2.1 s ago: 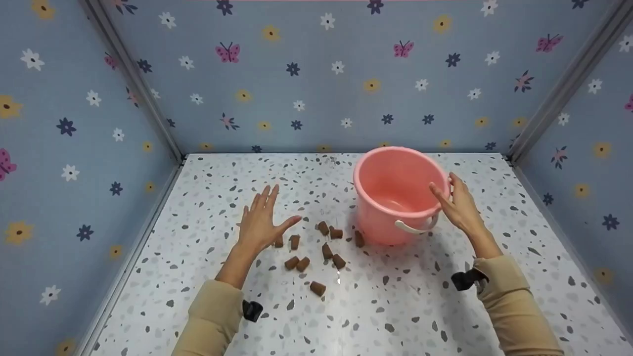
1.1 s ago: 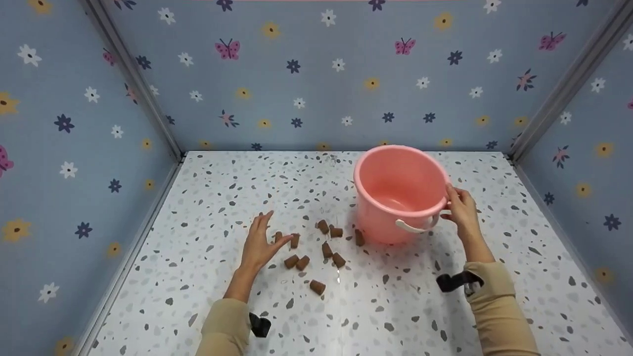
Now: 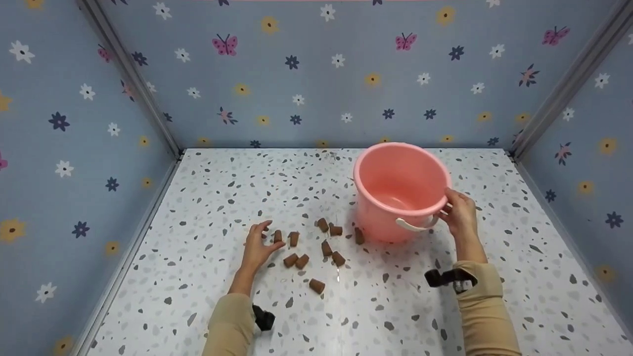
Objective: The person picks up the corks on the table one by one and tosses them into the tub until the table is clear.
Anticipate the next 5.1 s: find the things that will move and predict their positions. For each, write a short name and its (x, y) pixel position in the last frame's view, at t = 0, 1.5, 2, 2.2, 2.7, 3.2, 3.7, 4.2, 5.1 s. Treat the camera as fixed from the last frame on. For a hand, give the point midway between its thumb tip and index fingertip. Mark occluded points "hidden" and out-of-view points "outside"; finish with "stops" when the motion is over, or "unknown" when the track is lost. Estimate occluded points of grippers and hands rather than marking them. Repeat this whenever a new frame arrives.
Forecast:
brown cork: (278, 236) (278, 236) (276, 232) (276, 228) (282, 214) (296, 205) (322, 196) (347, 189) (385, 178)
left hand: (271, 227) (273, 231) (272, 227) (271, 223) (278, 209) (291, 199) (317, 189) (343, 181) (380, 173)

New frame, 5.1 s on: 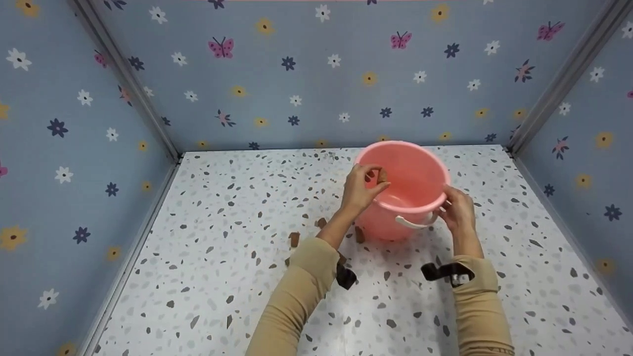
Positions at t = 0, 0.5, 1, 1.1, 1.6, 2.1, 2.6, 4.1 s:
brown cork: (382, 176) (399, 204) stops
left hand: (378, 172) (382, 168) (375, 164) (373, 163) (357, 162) (335, 170) (317, 183) (283, 237)

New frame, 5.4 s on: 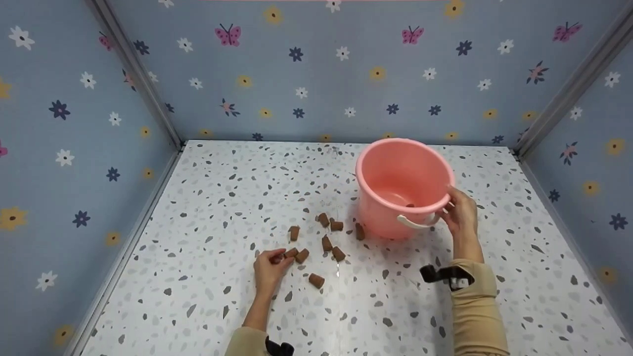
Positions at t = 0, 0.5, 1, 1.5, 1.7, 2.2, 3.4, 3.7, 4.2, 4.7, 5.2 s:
brown cork: (291, 253) (291, 253) (291, 251) (294, 240) (298, 236) (313, 222) (369, 191) (381, 182) (395, 178) (401, 198) hidden
left hand: (282, 249) (283, 250) (283, 246) (286, 237) (291, 233) (305, 220) (360, 186) (372, 179) (387, 174) (382, 168) (373, 169)

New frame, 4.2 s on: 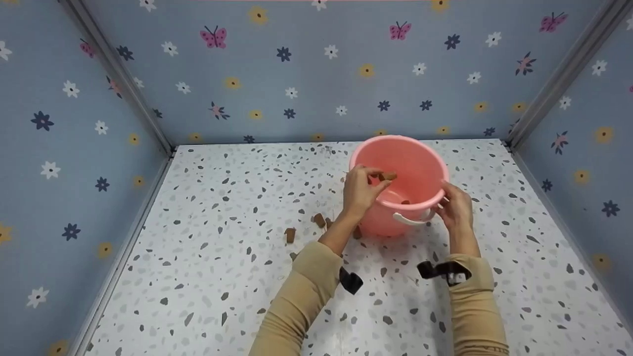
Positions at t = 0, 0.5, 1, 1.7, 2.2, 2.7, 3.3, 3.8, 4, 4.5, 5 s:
brown cork: (389, 176) (396, 195) hidden hidden hidden hidden hidden hidden hidden hidden hidden
left hand: (380, 173) (375, 166) (367, 168) (344, 181) (332, 199) (321, 216) (310, 235) (306, 256) (307, 263) (308, 274) (307, 276)

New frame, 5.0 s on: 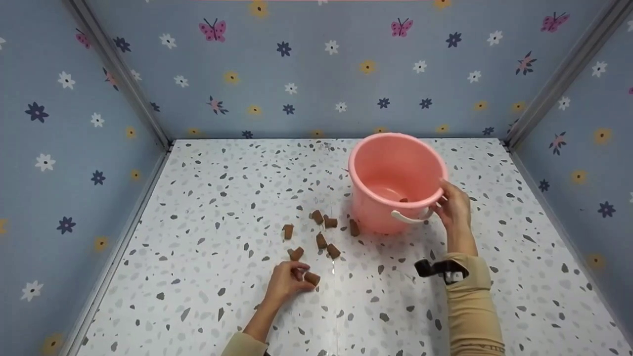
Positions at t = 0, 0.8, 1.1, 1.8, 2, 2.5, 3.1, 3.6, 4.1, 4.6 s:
brown cork: (312, 279) (316, 279) (322, 271) (334, 239) (339, 230) (355, 205) (375, 178) (383, 166) hidden hidden
left hand: (305, 272) (308, 274) (314, 267) (325, 236) (330, 227) (347, 202) (364, 175) (374, 164) (365, 155) (345, 157)

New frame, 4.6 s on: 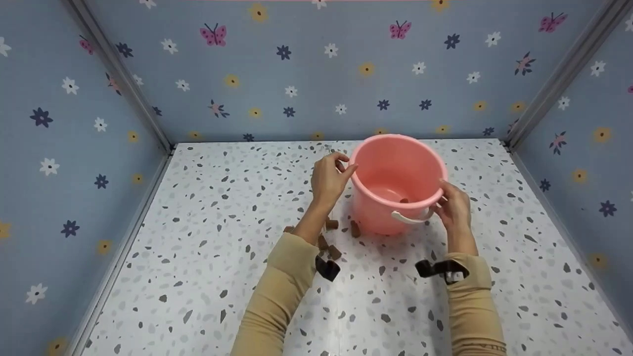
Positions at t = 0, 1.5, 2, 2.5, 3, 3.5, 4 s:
left hand: (345, 158) (297, 210) (296, 229) (294, 244) (291, 251) stops

